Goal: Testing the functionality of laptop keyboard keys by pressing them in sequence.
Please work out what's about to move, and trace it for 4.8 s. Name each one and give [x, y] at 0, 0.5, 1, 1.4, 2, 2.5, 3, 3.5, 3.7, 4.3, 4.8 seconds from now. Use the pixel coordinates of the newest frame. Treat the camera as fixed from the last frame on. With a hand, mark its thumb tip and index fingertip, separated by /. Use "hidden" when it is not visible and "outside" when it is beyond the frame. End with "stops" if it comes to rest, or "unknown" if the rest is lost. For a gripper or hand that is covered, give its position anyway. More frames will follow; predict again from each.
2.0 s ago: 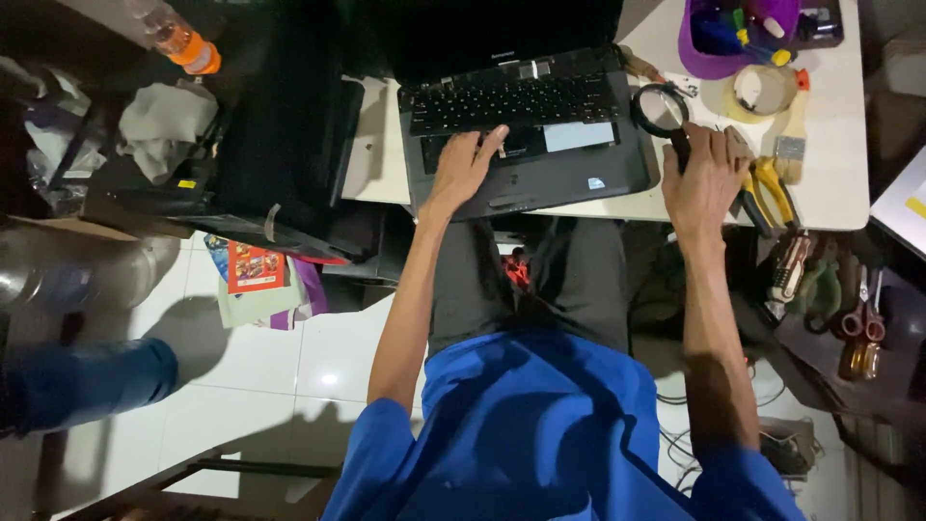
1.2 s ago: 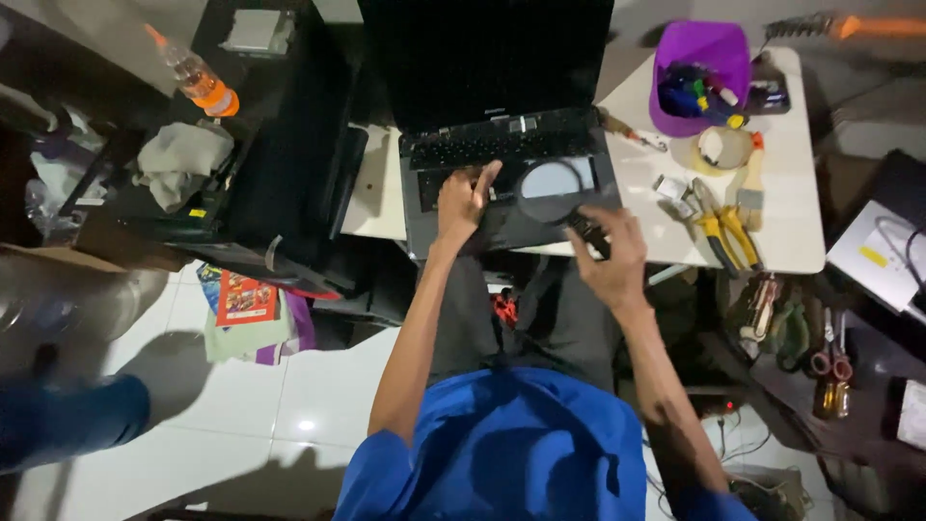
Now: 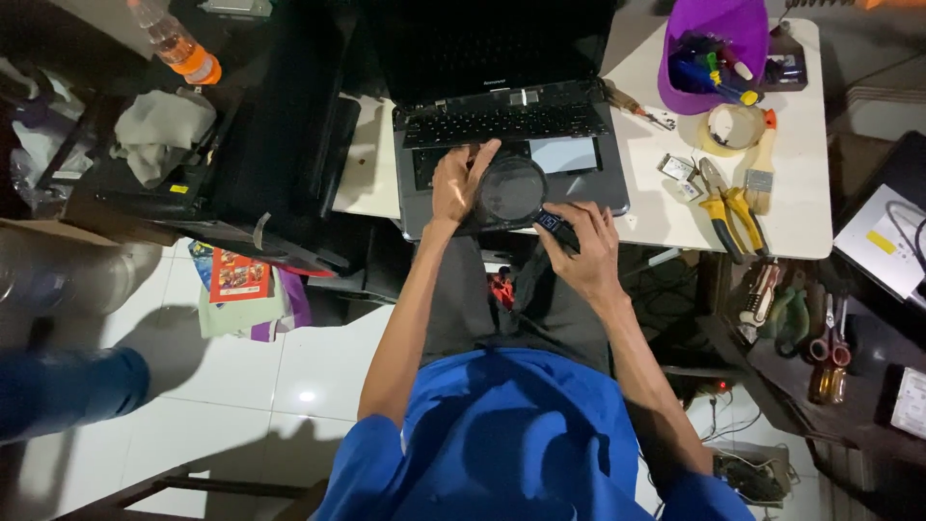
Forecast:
black magnifying glass: [517, 192] [632, 144] [651, 151] stops
left hand: [495, 148]/[495, 160] [500, 150]/[495, 167] [493, 206]/[485, 176] [470, 206]/[474, 182] [465, 163]/[428, 106] [475, 184]/[436, 107] [473, 185]/[441, 109] [472, 183]/[448, 106] [472, 183]/[448, 108] [468, 182]/[447, 116] [460, 183]/[445, 112]
right hand: [538, 222]/[547, 207] [632, 186]/[651, 169] [646, 190]/[663, 166] [635, 183]/[653, 159] [560, 123]/[572, 92] [559, 105]/[571, 87] [570, 101]/[571, 83] [581, 96]/[579, 71] [582, 100]/[578, 73] [566, 167]/[566, 90] [572, 175]/[558, 96]

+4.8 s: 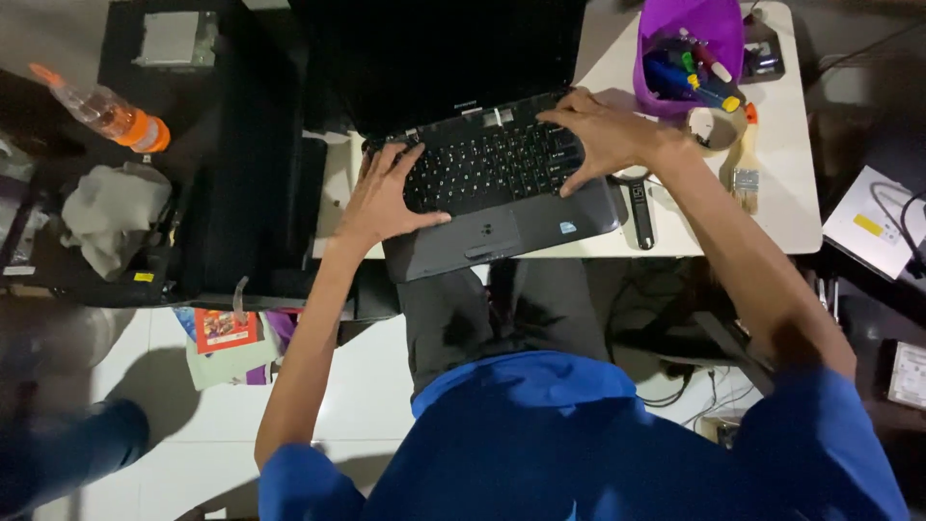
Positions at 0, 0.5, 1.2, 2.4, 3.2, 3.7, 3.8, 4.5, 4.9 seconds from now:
left hand: [447, 218]/[421, 145] [443, 209]/[419, 141] [376, 167]/[372, 140] [386, 183]/[387, 157] [386, 182]/[387, 154] [415, 177]/[400, 151] [417, 178]/[402, 152] [491, 198]/[486, 158] [469, 224]/[442, 186]
right hand: [562, 198]/[538, 115] [564, 194]/[539, 112] [561, 184]/[546, 111] [536, 160]/[552, 115] [541, 151]/[568, 99] [554, 170]/[578, 128] [555, 173]/[576, 133] [497, 199]/[489, 169] [498, 203]/[494, 174]

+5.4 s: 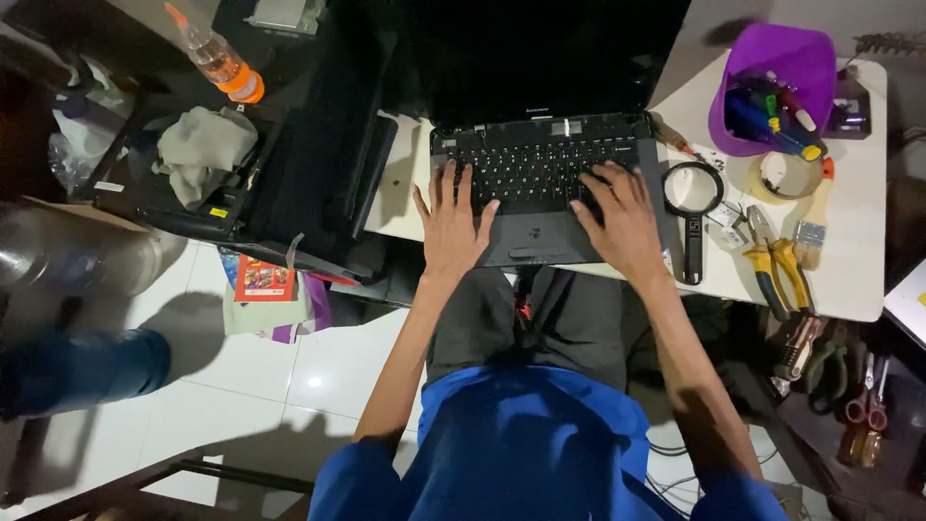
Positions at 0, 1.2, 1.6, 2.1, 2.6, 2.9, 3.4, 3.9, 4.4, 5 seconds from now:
left hand: [497, 200]/[469, 166] [518, 198]/[494, 163] [520, 197]/[496, 161] [511, 198]/[505, 165] [512, 196]/[508, 161] [512, 197]/[516, 160] [516, 197]/[524, 159] [525, 195]/[535, 157] [523, 197]/[535, 157] [515, 195]/[531, 159]
right hand: [574, 202]/[581, 177] [580, 199]/[594, 176] [580, 200]/[592, 175] [523, 191]/[514, 160] [522, 189]/[516, 159] [526, 187]/[525, 157] [528, 191]/[537, 159] [534, 194]/[544, 160] [538, 190]/[557, 156] [544, 190]/[569, 153]

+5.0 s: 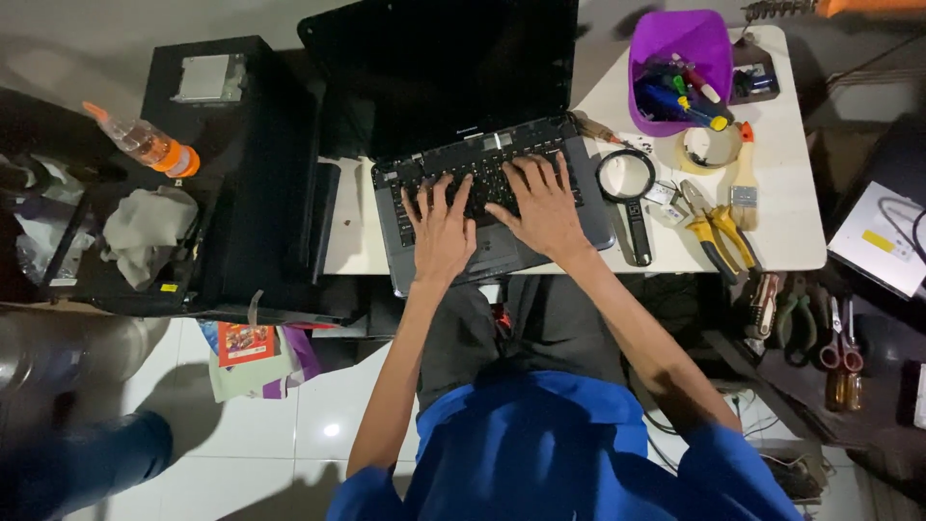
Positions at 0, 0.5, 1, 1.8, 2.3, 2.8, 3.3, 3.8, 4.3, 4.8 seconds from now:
left hand: [463, 214]/[470, 178] [457, 216]/[452, 179] [456, 217]/[451, 180] [465, 218]/[468, 188] [466, 215]/[466, 185] [465, 214]/[465, 185] [464, 214]/[462, 182] [451, 213]/[441, 177] [453, 221]/[439, 172] [455, 221]/[441, 168]
right hand: [488, 205]/[504, 165] [492, 200]/[514, 161] [515, 193]/[534, 144] [523, 193]/[538, 146] [516, 206]/[521, 160] [499, 211]/[501, 165] [486, 215]/[486, 173] [471, 217]/[467, 177] [468, 210]/[454, 181] [471, 214]/[458, 184]

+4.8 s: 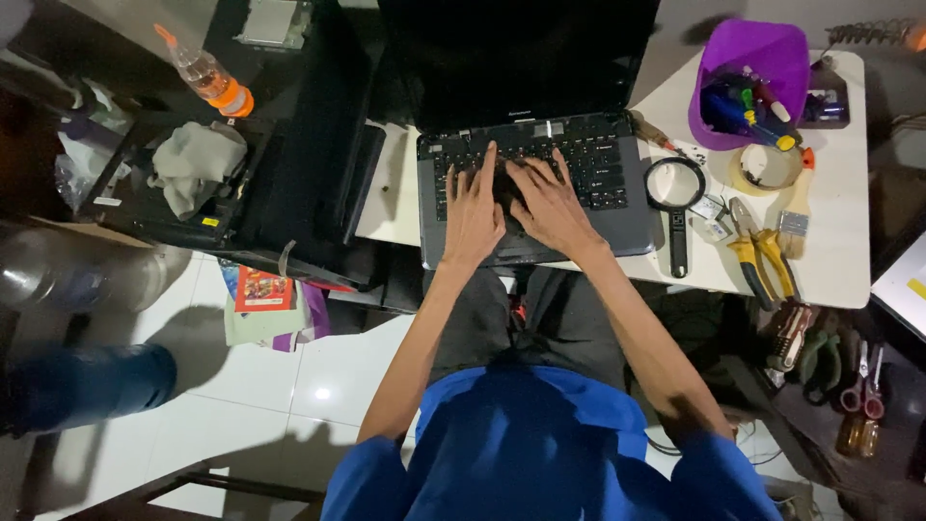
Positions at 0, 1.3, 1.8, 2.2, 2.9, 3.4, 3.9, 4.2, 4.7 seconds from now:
left hand: [492, 202]/[491, 145] [492, 200]/[465, 169] [480, 215]/[463, 181] [483, 216]/[472, 188] [483, 215]/[478, 187] [484, 217]/[488, 187] [487, 222]/[493, 190] [490, 220]/[502, 184] [501, 213]/[515, 184]
right hand: [511, 197]/[503, 164] [510, 190]/[511, 157] [510, 191]/[511, 158] [510, 190]/[510, 159] [512, 205]/[512, 182] [506, 211]/[504, 186] [502, 213]/[503, 186] [512, 218]/[515, 189] [521, 215]/[526, 189]

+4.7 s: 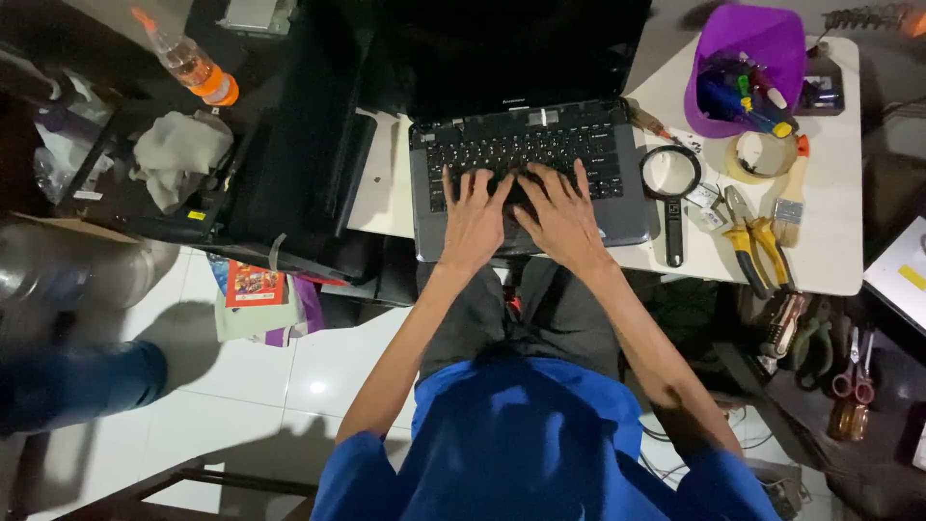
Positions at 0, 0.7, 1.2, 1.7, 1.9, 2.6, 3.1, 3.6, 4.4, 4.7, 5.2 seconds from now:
left hand: [495, 205]/[510, 174] [511, 199]/[528, 174] [527, 198]/[540, 171] [539, 203]/[550, 169] [538, 205]/[555, 172] [535, 207]/[550, 173] [532, 200]/[540, 179] [530, 203]/[536, 185] [531, 209]/[537, 191] [531, 210]/[536, 191] [528, 216]/[534, 196]
right hand: [516, 206]/[521, 179] [538, 207]/[539, 170] [550, 208]/[552, 168] [555, 205]/[564, 163] [561, 198]/[578, 160] [588, 196]/[601, 162] [593, 194]/[609, 165] [596, 195]/[607, 175] [586, 205]/[594, 179] [578, 210]/[583, 184] [574, 205]/[581, 179]

